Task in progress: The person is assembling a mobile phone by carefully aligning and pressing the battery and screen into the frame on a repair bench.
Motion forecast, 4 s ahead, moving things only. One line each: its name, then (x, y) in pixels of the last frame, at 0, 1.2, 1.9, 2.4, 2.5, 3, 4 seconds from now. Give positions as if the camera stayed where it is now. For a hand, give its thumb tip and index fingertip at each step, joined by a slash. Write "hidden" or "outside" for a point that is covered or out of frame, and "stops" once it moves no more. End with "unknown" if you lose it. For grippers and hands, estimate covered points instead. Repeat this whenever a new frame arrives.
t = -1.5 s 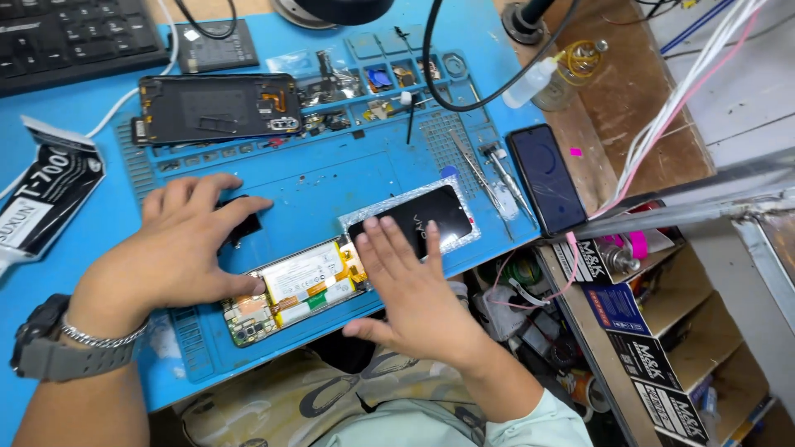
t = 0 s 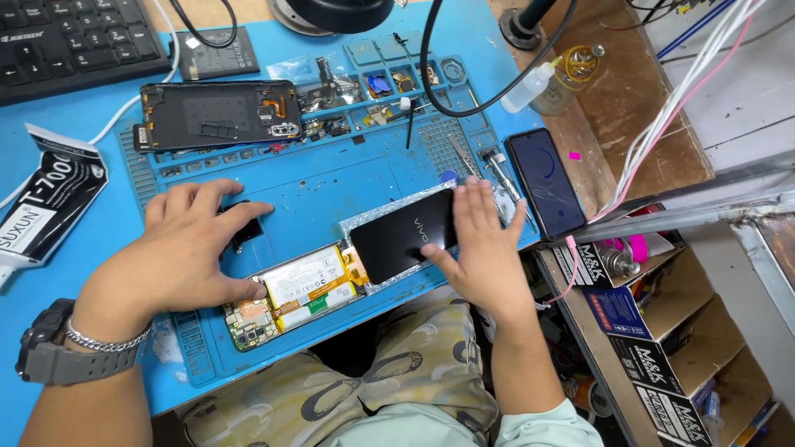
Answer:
right hand: (421, 250)/(455, 187) (399, 267)/(427, 200) (429, 277)/(462, 213) (388, 334)/(409, 249) (417, 293)/(448, 226) (375, 342)/(385, 252) (366, 298)/(384, 215)

